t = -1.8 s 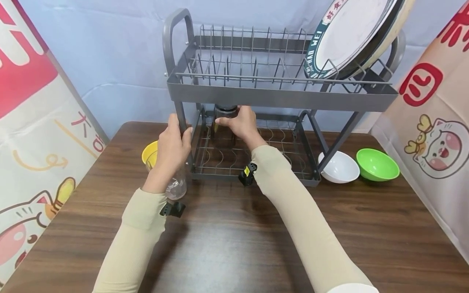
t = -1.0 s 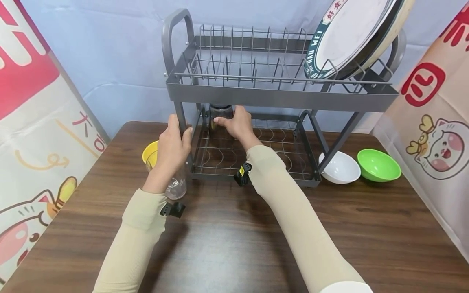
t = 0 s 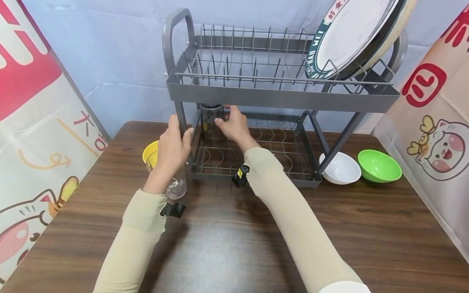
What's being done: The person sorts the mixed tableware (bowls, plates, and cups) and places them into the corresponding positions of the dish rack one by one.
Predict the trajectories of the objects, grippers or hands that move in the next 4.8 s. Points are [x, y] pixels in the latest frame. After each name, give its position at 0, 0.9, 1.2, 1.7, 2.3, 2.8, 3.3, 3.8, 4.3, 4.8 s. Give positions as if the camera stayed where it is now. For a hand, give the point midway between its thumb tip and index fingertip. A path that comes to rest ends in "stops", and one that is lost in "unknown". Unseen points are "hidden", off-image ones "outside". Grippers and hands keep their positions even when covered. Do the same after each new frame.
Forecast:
right hand: [226, 112] [229, 124] [237, 129] [247, 136] [265, 140] [284, 141] [306, 141] [331, 150] [346, 153] [342, 146]

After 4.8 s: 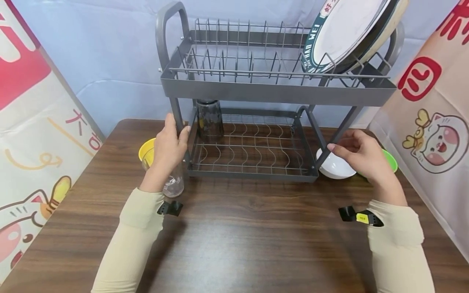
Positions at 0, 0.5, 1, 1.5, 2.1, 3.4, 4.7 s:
clear plastic cup: [173, 182] [173, 182] [173, 182] [173, 182] [173, 182] [173, 182] [167, 172]
left hand: [189, 125] [190, 126] [190, 125] [192, 126] [190, 133] [169, 158] [174, 176]

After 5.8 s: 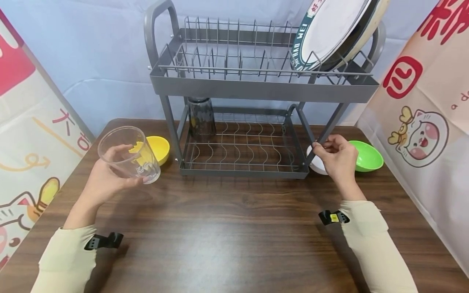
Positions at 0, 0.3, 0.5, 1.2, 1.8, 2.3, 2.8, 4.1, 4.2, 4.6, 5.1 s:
clear plastic cup: [132, 156] [133, 156] [134, 155] [155, 159] [174, 160] [193, 162] [199, 166] [204, 173] [206, 172] [215, 166] [228, 165]
left hand: [145, 164] [145, 165] [146, 164] [165, 167] [175, 173] [189, 174] [195, 173] [201, 176] [202, 174] [211, 169] [223, 166]
right hand: [324, 144] [324, 143] [324, 143] [324, 144] [324, 144] [324, 144] [324, 144] [328, 138] [324, 139] [290, 148] [256, 169]

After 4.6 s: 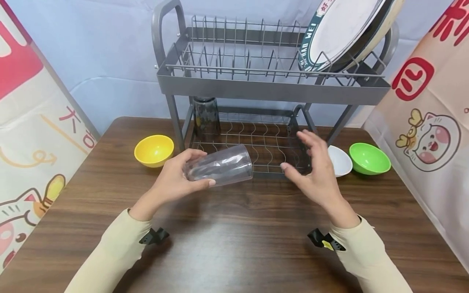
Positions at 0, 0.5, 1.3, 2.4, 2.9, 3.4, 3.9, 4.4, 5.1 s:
clear plastic cup: [221, 167] [233, 166] [238, 173] [247, 174] [252, 167] [253, 161] [262, 155] [266, 154] [268, 147]
left hand: [216, 169] [228, 167] [244, 172] [229, 173] [209, 154] [191, 144] [182, 136] [185, 131] [186, 132]
right hand: [297, 150] [262, 170] [253, 172] [262, 173] [267, 167] [267, 164] [269, 161] [272, 159] [273, 150]

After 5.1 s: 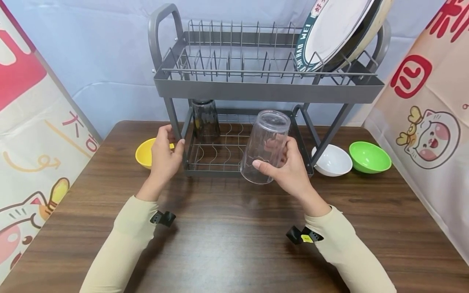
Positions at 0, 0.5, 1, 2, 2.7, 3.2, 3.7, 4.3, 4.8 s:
clear plastic cup: [265, 147] [261, 136] [257, 131] [243, 125] [240, 123] stops
right hand: [271, 150] [267, 137] [264, 131] [249, 123] [247, 121] [244, 118] [244, 118] [251, 117] [252, 135]

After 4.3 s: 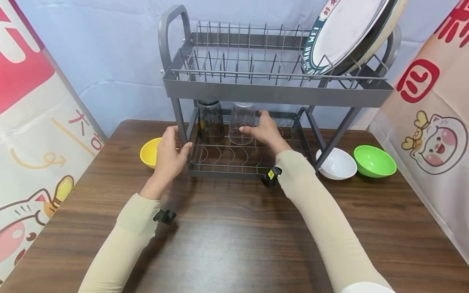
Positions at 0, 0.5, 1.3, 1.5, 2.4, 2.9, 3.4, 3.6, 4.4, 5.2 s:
right hand: [256, 119] [256, 136] [261, 147] [267, 150] [295, 158] [311, 163] [330, 162] [335, 150] [334, 146] [335, 147]

